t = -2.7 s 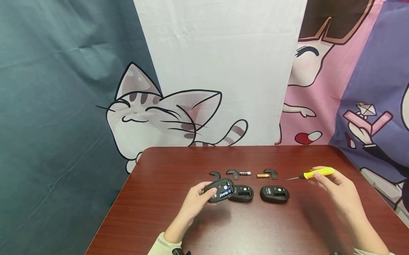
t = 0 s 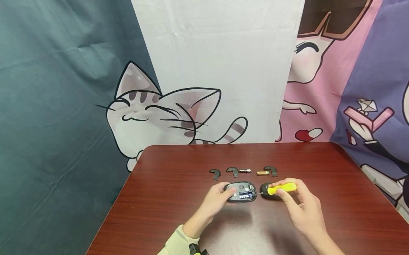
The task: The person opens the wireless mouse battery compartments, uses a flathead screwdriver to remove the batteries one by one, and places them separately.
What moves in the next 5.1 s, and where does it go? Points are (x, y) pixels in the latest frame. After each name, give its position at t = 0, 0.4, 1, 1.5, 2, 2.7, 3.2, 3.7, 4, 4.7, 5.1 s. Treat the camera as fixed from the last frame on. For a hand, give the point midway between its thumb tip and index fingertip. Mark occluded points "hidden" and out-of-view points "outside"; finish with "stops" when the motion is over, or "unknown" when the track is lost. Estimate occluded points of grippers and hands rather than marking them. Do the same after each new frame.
yellow-handled flathead screwdriver: (273, 191) (270, 190) (261, 187) (268, 186) (266, 188) (271, 184) (282, 181) (291, 181) (290, 176) (294, 178) (304, 183)
right hand: (279, 189) (275, 189) (268, 187) (288, 185) (285, 189) (286, 185) (294, 182) (300, 180) (298, 182) (295, 182) (301, 184)

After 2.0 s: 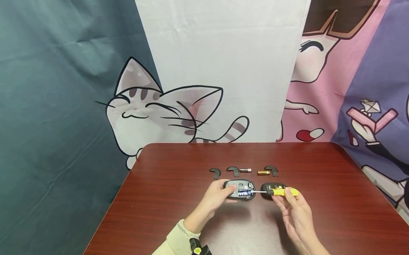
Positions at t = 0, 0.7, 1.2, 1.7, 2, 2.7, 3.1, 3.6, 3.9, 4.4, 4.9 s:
yellow-handled flathead screwdriver: (275, 192) (294, 190) (327, 190) (338, 195) (332, 190) (313, 186) (322, 191) (319, 191) (316, 190) (313, 190) (312, 190)
right hand: (287, 190) (289, 186) (297, 183) (303, 181) (301, 183) (297, 183) (303, 185) (303, 185) (305, 187) (306, 190) (304, 195)

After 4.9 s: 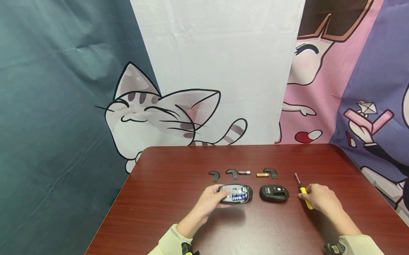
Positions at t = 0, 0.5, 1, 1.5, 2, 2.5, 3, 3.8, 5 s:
right hand: (303, 197) (303, 199) (303, 199) (301, 187) (280, 186) (268, 190) (259, 193) (249, 197) (244, 199)

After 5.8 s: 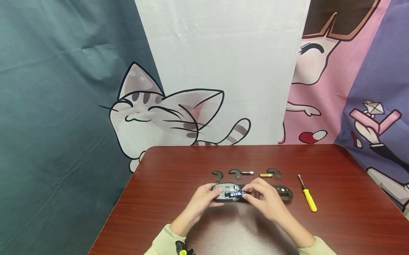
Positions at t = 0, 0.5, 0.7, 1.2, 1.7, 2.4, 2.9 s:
black wireless mouse with glossy gray underside: (227, 192) (217, 191) (213, 191) stops
blue and white battery: (237, 193) (235, 187) (233, 184) (229, 176) (229, 174) (227, 176) (229, 178)
left hand: (222, 189) (213, 188) (209, 188) stops
right hand: (244, 196) (241, 190) (239, 186) (235, 178) (233, 175) (231, 176) (234, 180)

